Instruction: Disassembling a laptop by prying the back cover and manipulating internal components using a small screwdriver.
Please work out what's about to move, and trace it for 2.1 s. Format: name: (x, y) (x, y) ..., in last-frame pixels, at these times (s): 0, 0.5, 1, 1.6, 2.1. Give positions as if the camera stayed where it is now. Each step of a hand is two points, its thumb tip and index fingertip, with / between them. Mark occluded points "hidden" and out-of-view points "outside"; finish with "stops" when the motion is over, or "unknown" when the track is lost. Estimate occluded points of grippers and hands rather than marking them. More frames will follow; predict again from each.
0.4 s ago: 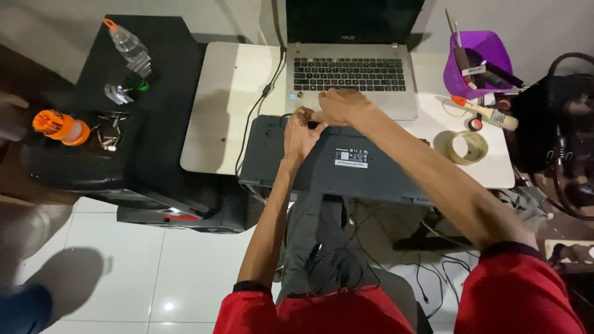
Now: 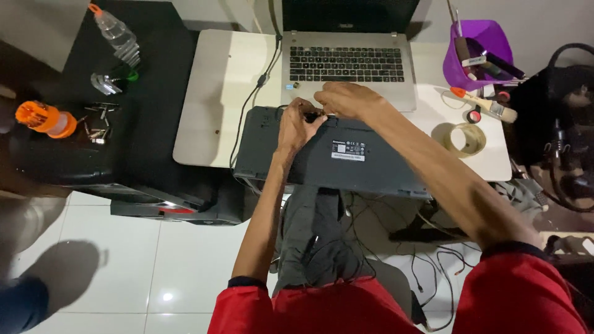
left hand: (327, 115)/(314, 111) (325, 122)/(318, 116) (315, 118)/(319, 114) stops

